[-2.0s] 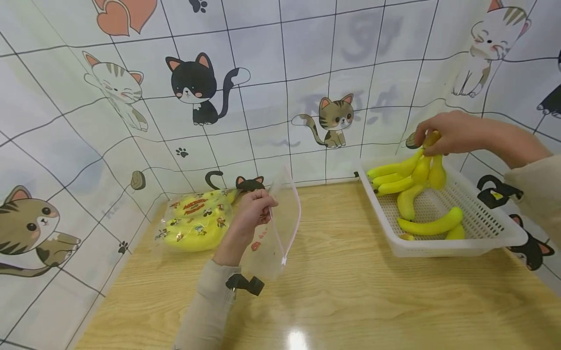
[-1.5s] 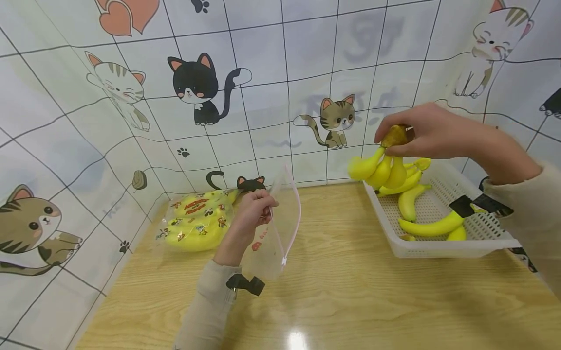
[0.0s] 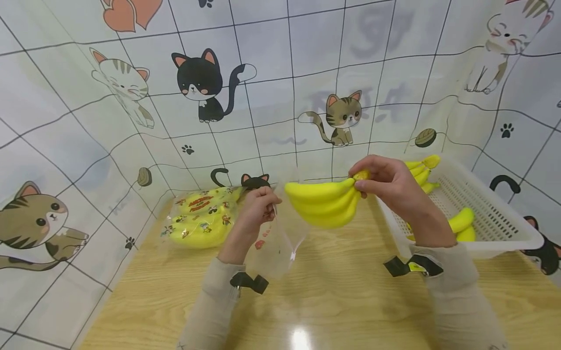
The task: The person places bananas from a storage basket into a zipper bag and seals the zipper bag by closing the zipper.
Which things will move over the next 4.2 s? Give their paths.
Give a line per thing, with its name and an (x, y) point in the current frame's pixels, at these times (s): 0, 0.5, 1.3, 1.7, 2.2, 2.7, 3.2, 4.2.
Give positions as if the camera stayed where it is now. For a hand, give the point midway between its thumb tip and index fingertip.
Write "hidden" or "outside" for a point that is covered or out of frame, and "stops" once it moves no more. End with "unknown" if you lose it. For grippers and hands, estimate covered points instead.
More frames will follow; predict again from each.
clear zipper bag with pink zip: (279, 235) (283, 236) (284, 238) (284, 234) (287, 233) (296, 237) (298, 236) (281, 224)
yellow banana bunch: (324, 202) (319, 213) (300, 221) (288, 223) (287, 225) (288, 231) (290, 232) (274, 236)
left hand: (279, 202) (283, 203) (284, 206) (285, 206) (288, 208) (295, 213) (294, 209) (255, 187)
right hand: (357, 180) (338, 196) (310, 214) (302, 220) (297, 224) (297, 233) (303, 240) (357, 172)

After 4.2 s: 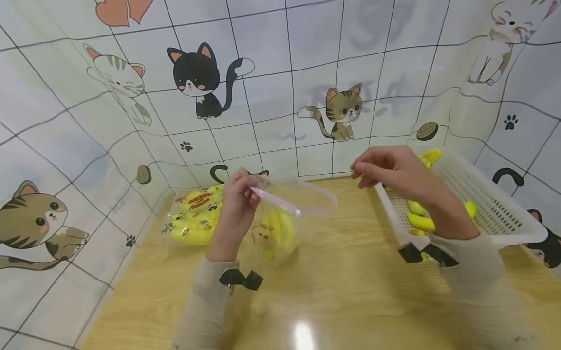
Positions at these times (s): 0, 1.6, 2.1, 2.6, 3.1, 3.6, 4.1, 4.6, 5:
yellow banana bunch: (426, 159) hidden (414, 169) (413, 145) (378, 132) (335, 153) (304, 183) (299, 200) (299, 213)

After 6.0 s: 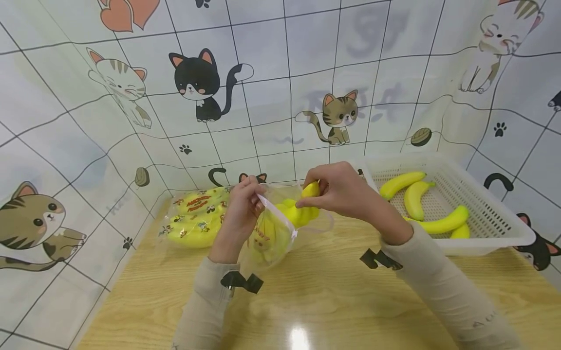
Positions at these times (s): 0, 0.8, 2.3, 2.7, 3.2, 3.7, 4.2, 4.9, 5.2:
yellow banana bunch: (292, 215) (278, 221) (275, 229) stops
right hand: (306, 201) (291, 207) (290, 225) (296, 234) (293, 231) (294, 221) (303, 210) (355, 156) (375, 161)

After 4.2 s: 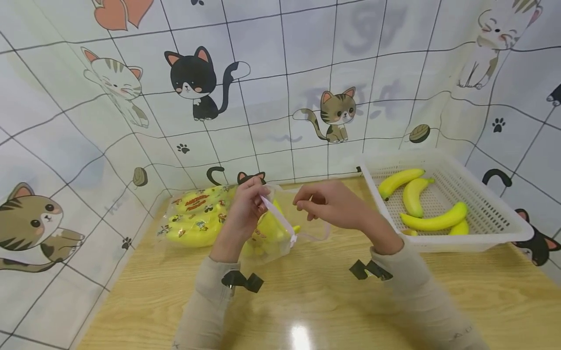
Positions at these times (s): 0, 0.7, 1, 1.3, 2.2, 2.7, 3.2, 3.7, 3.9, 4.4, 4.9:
single banana with green stem: (399, 179) (399, 179) (399, 179) (399, 179) (412, 174) (404, 176) (397, 179) (389, 182) (388, 179) (379, 164) (346, 161)
right hand: (301, 208) (353, 153) (373, 159) (380, 176) (383, 199) unknown

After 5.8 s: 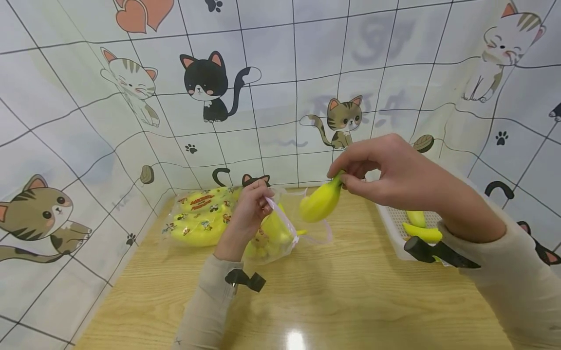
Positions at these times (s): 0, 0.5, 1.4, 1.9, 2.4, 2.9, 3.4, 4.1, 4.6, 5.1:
single banana with green stem: (321, 200) (308, 211) (291, 215) (284, 217) (285, 215) (285, 212) (285, 210) (286, 209) (289, 214) (292, 217)
right hand: (341, 180) (325, 196) (300, 210) (292, 215) (288, 219) (289, 229) (291, 235) (290, 234) (293, 229) (300, 220)

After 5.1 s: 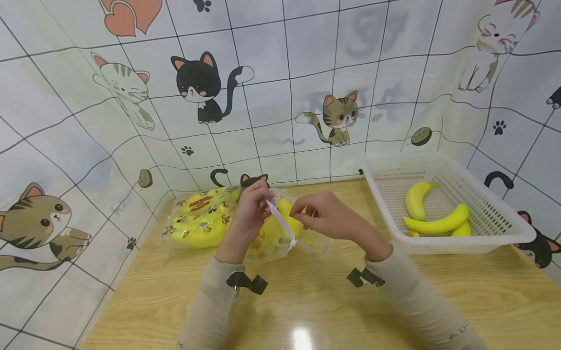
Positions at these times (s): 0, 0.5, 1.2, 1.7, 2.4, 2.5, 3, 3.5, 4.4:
single yellow banana: (415, 198) (415, 198) (415, 198) (415, 198) (415, 198) (415, 198) (416, 206) (419, 205) (427, 180)
right hand: (297, 219) (305, 210) (324, 194) (367, 155) (408, 181) (408, 186) (409, 195) (408, 196) (413, 169)

